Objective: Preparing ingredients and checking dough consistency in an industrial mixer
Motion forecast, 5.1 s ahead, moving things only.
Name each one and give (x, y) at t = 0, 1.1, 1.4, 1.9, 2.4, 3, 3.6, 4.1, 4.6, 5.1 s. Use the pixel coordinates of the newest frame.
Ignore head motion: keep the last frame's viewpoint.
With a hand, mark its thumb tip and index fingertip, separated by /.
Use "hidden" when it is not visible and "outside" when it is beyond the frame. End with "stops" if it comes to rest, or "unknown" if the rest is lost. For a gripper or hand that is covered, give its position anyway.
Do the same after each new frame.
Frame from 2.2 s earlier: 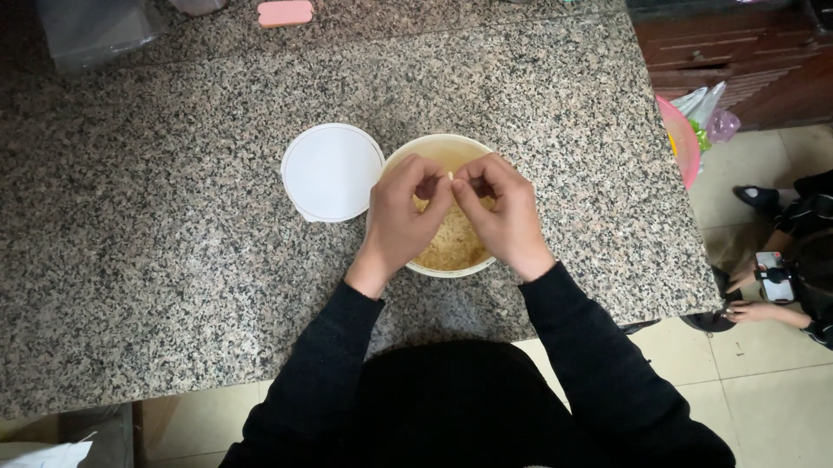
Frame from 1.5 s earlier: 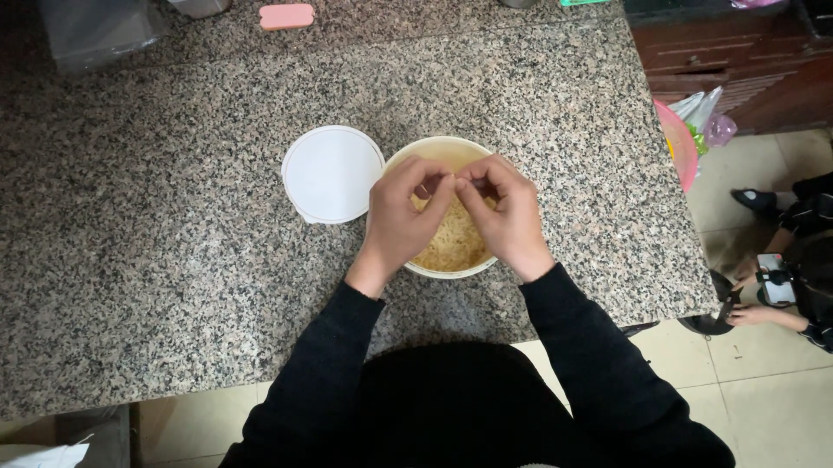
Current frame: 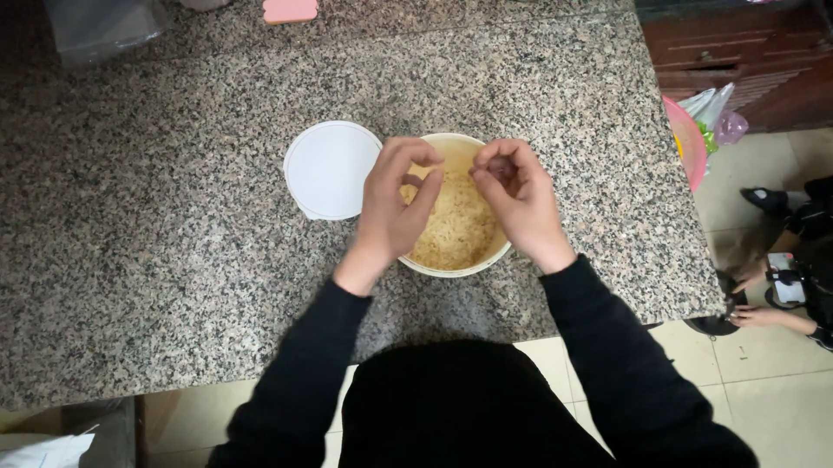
pinch of pale food shreds: (471, 170) hidden hidden hidden (473, 177) (481, 186) (471, 185) (462, 189) (461, 185) (458, 183)
left hand: (438, 170)/(439, 161) (423, 181)/(429, 181) (423, 181)/(430, 180) (424, 179)/(430, 181) (451, 186)/(455, 175) (446, 231)/(451, 227) (460, 193)/(463, 193) (459, 194)/(457, 191) (453, 187)/(455, 185) (452, 188)/(455, 186)
right hand: (475, 174)/(480, 159) (444, 217)/(440, 202) (438, 223)/(442, 215) (427, 229)/(432, 223) (478, 177)/(471, 170) (488, 181)/(484, 166) (478, 188)/(468, 179) (464, 199)/(463, 184) (472, 191)/(467, 192) (468, 192)/(465, 183)

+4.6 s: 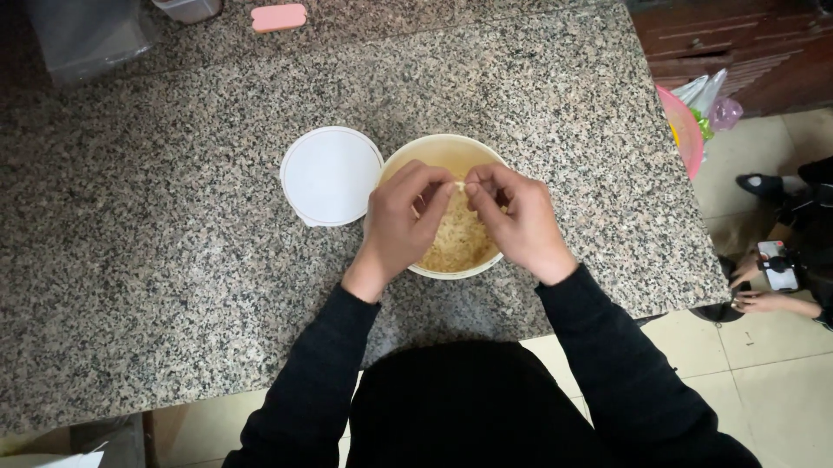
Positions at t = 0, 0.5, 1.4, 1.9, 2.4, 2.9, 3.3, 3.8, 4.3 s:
pinch of pale food shreds: (459, 185) (456, 183) (443, 180) hidden hidden hidden (438, 167) (450, 161) (448, 159)
left hand: (452, 186)/(454, 185) (450, 188)/(454, 186) (447, 204)/(443, 197) (432, 219)/(429, 226) (429, 201)/(422, 221) (423, 191)/(424, 193) (428, 169)/(430, 175) (448, 167)/(444, 169) (451, 168)/(445, 165)
right hand: (471, 190)/(466, 191) (467, 191)/(463, 182) (452, 181)/(452, 166) (408, 181)/(404, 180) unknown

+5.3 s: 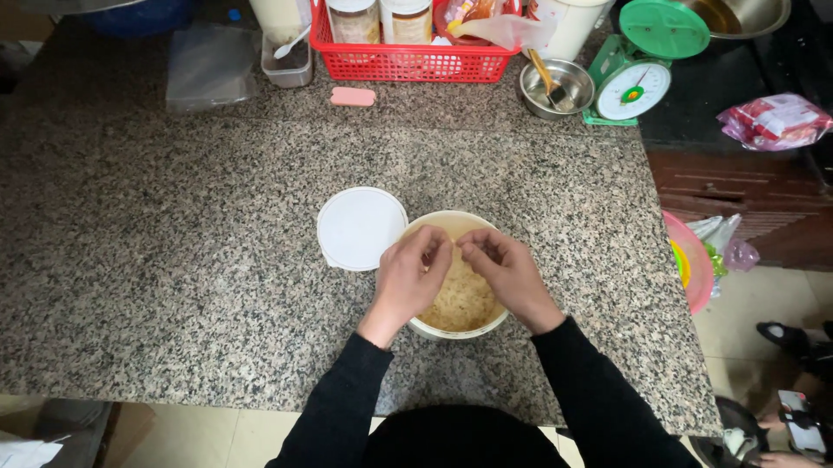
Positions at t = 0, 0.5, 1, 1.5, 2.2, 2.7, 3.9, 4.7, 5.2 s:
left hand: (448, 248)/(447, 248) (463, 255)/(461, 247) (454, 248)/(455, 245) (448, 241)/(450, 241) (451, 247)/(454, 246) stops
right hand: (461, 248)/(456, 243) (469, 250)/(460, 224) (464, 249)/(462, 236) (470, 241)/(464, 257) (460, 249)/(458, 252) (459, 249)/(460, 254) (459, 251)/(458, 253) (461, 254)/(461, 258) (467, 248)/(465, 253)

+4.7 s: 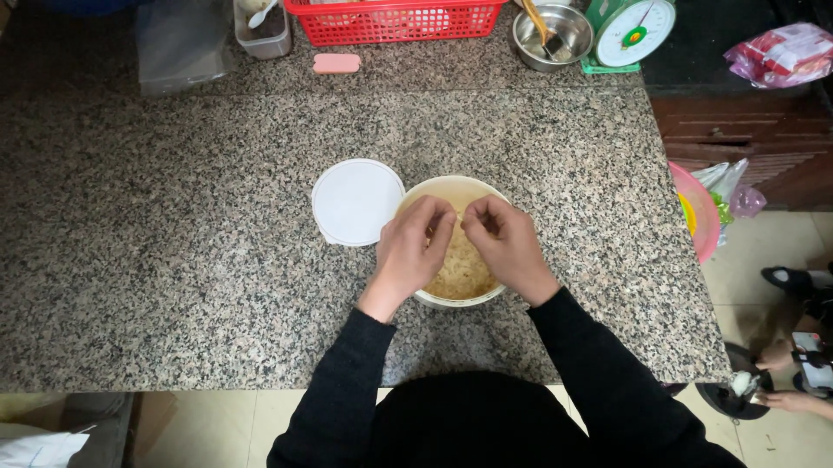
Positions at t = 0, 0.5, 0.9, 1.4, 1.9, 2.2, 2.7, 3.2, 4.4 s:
right hand: (463, 221)/(463, 224) (470, 214)/(468, 219) (468, 216)/(467, 220) (458, 220)/(460, 222) (469, 213)/(467, 219) (468, 210)/(462, 219) (475, 212)/(467, 212) (466, 218)/(479, 218) (464, 212)/(477, 216)

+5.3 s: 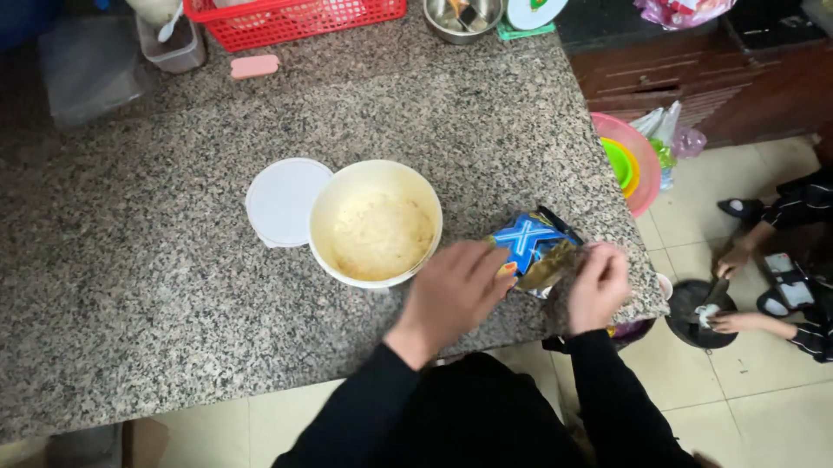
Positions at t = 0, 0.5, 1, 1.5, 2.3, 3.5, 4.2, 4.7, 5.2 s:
white round plastic lid: (286, 202) (286, 202) (286, 202) (286, 202) (286, 202) (293, 200) (306, 187) (308, 186) (312, 181)
cream plastic tub of shredded food: (376, 224) (376, 224) (376, 224) (376, 224) (376, 224) (376, 224) (320, 197) stops
blue snack bag: (536, 250) (524, 246) (515, 252) (510, 253) (522, 256) (526, 221) hidden hidden hidden
yellow snack sticks: hidden hidden hidden hidden hidden (454, 183) (408, 171) (456, 158) (533, 136)
left hand: (501, 277)/(496, 254) (483, 272)/(487, 260) (476, 272)/(482, 262) (475, 273)/(481, 261) (479, 274)/(486, 260) (269, 211)/(241, 213) (308, 253)/(320, 227) (352, 249)/(332, 216) (347, 242)/(347, 218)
right hand: (602, 245)/(589, 250) (560, 252)/(552, 243) (514, 266)/(520, 250) (510, 268)/(518, 257) (525, 275)/(537, 276) (453, 204)/(444, 192) (400, 188)/(400, 184) (597, 233)/(639, 220) (490, 149)/(484, 136)

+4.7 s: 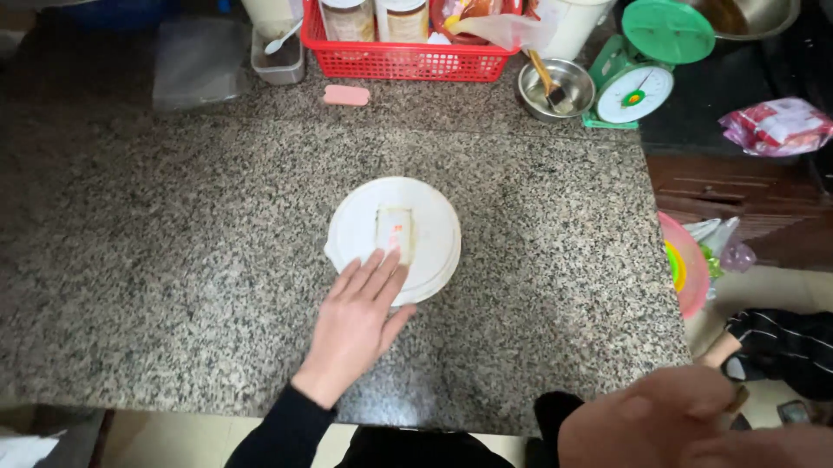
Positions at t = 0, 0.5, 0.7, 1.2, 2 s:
yellow snack sticks: (561, 263) (663, 279) (543, 206) (470, 166) (421, 178)
left hand: (417, 308)/(404, 271) (413, 300)/(417, 275) (393, 307)/(416, 278) (397, 310)/(421, 277) (421, 238)/(380, 190)
right hand: (709, 392)/(768, 400) (610, 276)/(612, 265) (524, 215)/(512, 210) (456, 176)/(447, 181) (422, 186)/(424, 178)

